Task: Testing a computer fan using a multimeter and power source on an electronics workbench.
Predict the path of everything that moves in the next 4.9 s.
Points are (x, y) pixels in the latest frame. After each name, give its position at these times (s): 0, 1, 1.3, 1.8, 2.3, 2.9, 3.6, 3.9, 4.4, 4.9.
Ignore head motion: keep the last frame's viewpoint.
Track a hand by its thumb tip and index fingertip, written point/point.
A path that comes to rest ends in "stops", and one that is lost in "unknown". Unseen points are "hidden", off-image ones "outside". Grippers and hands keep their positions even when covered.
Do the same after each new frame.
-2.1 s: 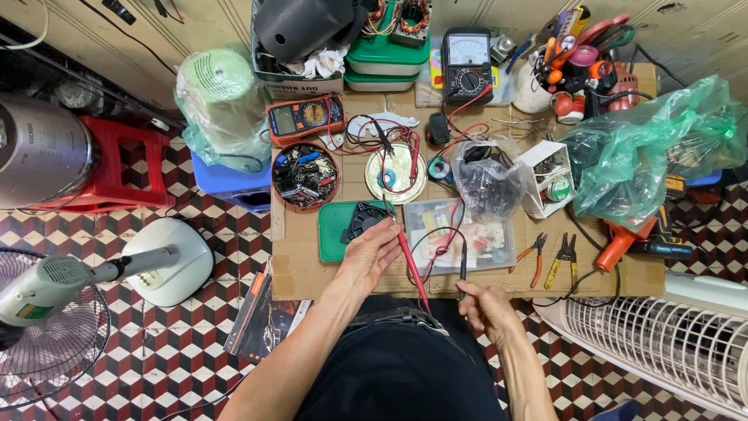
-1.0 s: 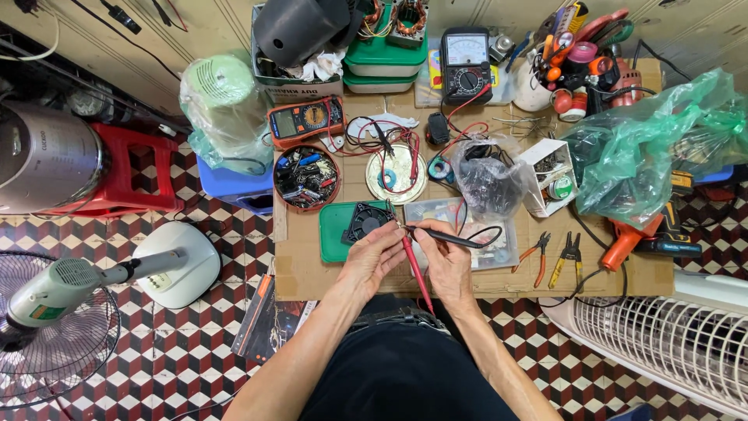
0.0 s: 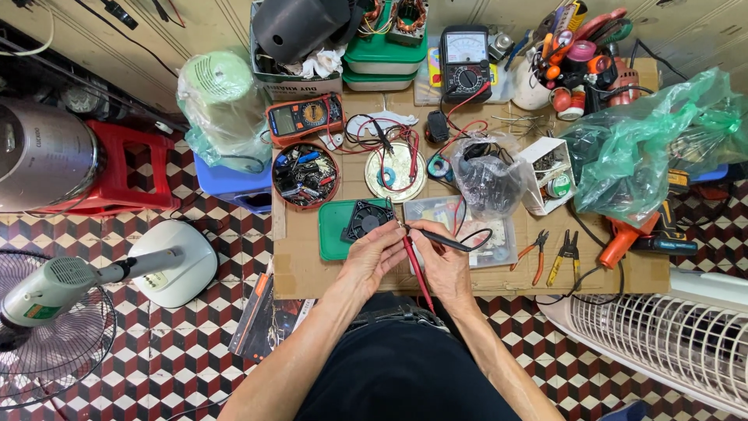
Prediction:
red multimeter probe: (416, 268) hidden hidden hidden hidden (414, 261) (414, 266) (414, 259) (428, 253) (439, 251)
black multimeter probe: (444, 241) (435, 243) (438, 243) (437, 243) (436, 245) (460, 247) (435, 254) (428, 254) (446, 250) (455, 247)
left hand: (398, 231)/(399, 224) (389, 231)/(391, 221) (389, 230)/(390, 221) (389, 230)/(390, 221) (390, 230)/(391, 221) (395, 230)/(397, 221) (396, 232)/(397, 224) (401, 233)/(401, 226) (381, 220)/(387, 223) (386, 225)/(395, 225)
right hand: (414, 236)/(412, 225) (404, 235)/(401, 226) (404, 235)/(401, 227) (405, 235)/(401, 226) (405, 236)/(402, 227) (426, 238)/(423, 229) (424, 265)/(420, 248) (419, 268)/(416, 248) (433, 265)/(429, 246) (443, 259)/(438, 242)

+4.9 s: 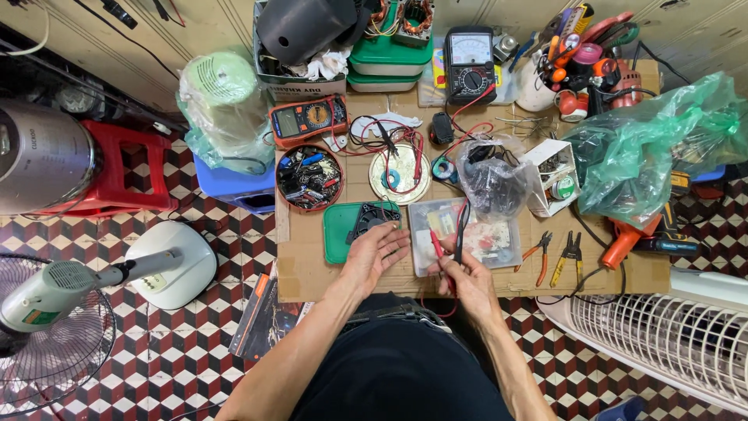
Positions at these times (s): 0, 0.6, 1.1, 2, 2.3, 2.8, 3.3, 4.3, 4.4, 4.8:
red multimeter probe: (441, 251) (466, 214) stops
black multimeter probe: (458, 248) (458, 223) stops
black square computer fan: (375, 222) (371, 231) (381, 232) (376, 233) (377, 229) (422, 218) (443, 224) (436, 214) (445, 214) (457, 216)
left hand: (387, 225)/(396, 225) (366, 250)/(346, 227) (361, 236)/(359, 230) (363, 238)/(359, 234) (371, 241)/(366, 235) (403, 229)/(411, 214) (409, 230)/(422, 218) (405, 225)/(416, 213) (431, 243)/(428, 213) (426, 225)/(401, 185)
right hand: (444, 258)/(439, 242) (459, 251)/(469, 230) (390, 256)/(390, 229) (377, 247)/(380, 222) (385, 239)/(389, 216) (418, 234)/(434, 211) (432, 237)/(450, 212) (458, 227)/(462, 218) (455, 227)/(458, 200) (479, 224)/(471, 207)

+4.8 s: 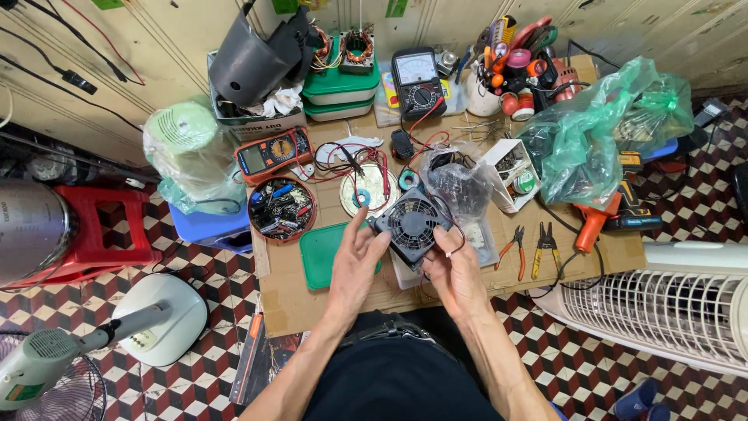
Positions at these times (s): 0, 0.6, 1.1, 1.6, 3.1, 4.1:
black square computer fan: (413, 226) (348, 250) stops
clear plastic bag of adapters: (456, 184) (455, 174) (465, 170) (477, 180) (470, 216) (470, 221)
left hand: (389, 239)/(363, 206) (331, 247)/(301, 229) (483, 180)/(460, 198) (459, 146)/(452, 133) (456, 187)/(454, 194) (452, 194)/(443, 194)
right hand: (438, 231)/(430, 216) (473, 181)/(482, 147) (493, 221)/(485, 212) (502, 216)/(502, 215) (478, 196)/(471, 186) (470, 213)/(450, 201)

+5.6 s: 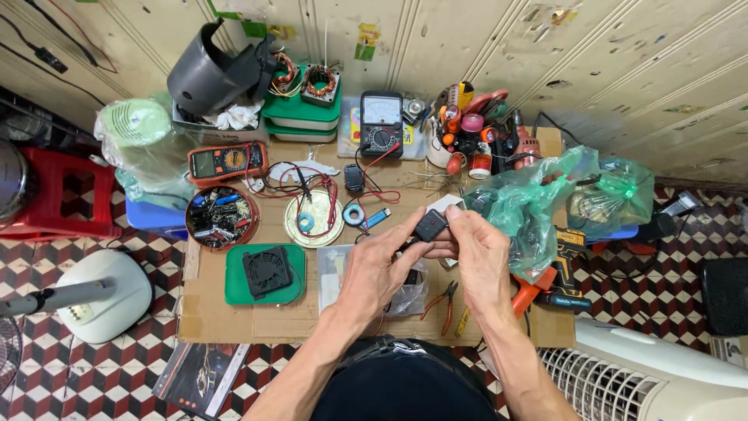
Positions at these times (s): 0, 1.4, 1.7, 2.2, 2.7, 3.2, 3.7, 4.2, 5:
clear plastic bag of adapters: (408, 284) (375, 265) (380, 264) (381, 261) (382, 251) (393, 255) (388, 251) stops
thick black power cord: (429, 229) (354, 184) (343, 192) (346, 182) (378, 247) (428, 290) (380, 277) (374, 261) (414, 265)
left hand: (426, 249)/(422, 207) (257, 137)/(317, 106) (189, 134)/(271, 99) (172, 156)/(221, 137) (267, 198)/(269, 188) (397, 249)/(395, 248) (330, 225)/(338, 217) (295, 216)/(301, 219) (394, 238)/(396, 218)
right hand: (456, 212)/(436, 222) (381, 254)/(377, 254) (395, 264)/(395, 256) (422, 259)/(413, 248) (444, 240)/(429, 243) (444, 244)/(426, 247) (420, 268)/(421, 250) (454, 263)/(448, 247) (443, 236)/(429, 216)

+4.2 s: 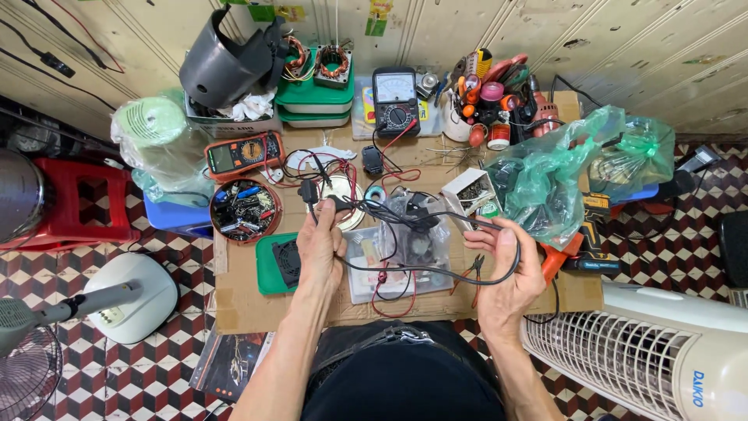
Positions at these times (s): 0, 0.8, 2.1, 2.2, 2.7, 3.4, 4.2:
thick black power cord: (415, 240) (460, 234) (291, 225) (292, 230) (301, 248) (301, 256) (313, 277)
left hand: (327, 203)/(332, 205) (436, 214)/(435, 194) (285, 224)/(296, 232) (283, 226)/(291, 235) (290, 238)/(308, 237) (300, 243)/(314, 242) (320, 252)/(330, 261)
right hand: (504, 232)/(493, 218) (502, 204)/(482, 185) (575, 228)/(571, 226) (579, 228)/(576, 226) (542, 216)/(539, 213) (512, 208)/(509, 208) (381, 236)/(382, 257)

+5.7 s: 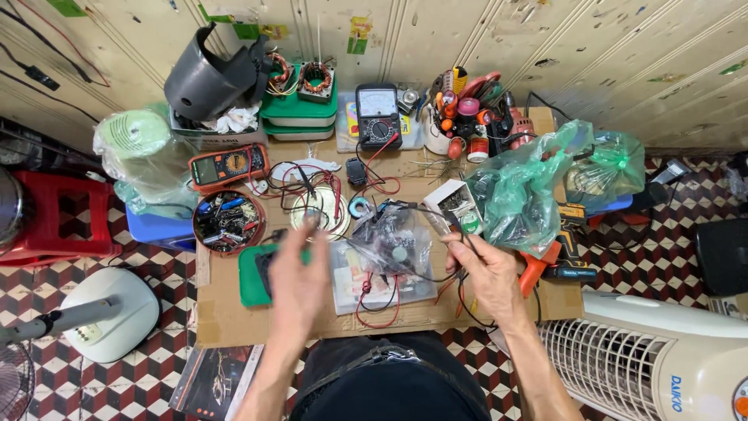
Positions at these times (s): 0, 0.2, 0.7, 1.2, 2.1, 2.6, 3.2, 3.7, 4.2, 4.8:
clear plastic bag of adapters: (394, 239) (394, 239) (394, 239) (394, 239) (394, 239) (393, 231) (396, 231) (393, 231) (395, 233) (402, 253)
black power adapter with thin cable: (438, 234) (406, 246) (391, 248) (380, 242) (346, 278) (365, 225) (368, 222) (359, 227) (364, 231) (361, 254)
left hand: (325, 236)/(315, 217) (383, 217)/(404, 219) (370, 223)/(386, 204) (371, 230)/(387, 220) (289, 254)/(308, 248) (372, 225)/(358, 221) (375, 227)/(369, 232) (369, 233)/(371, 242) (374, 238)/(376, 240) (374, 262)/(377, 260)
right hand: (456, 247)/(445, 239) (416, 280)/(412, 271) (414, 280)/(399, 267) (389, 267)/(386, 260) (374, 272)/(372, 275) (401, 263)/(404, 259) (415, 230)/(415, 229) (410, 218)/(406, 216) (415, 242)/(409, 237) (453, 230)/(443, 232)

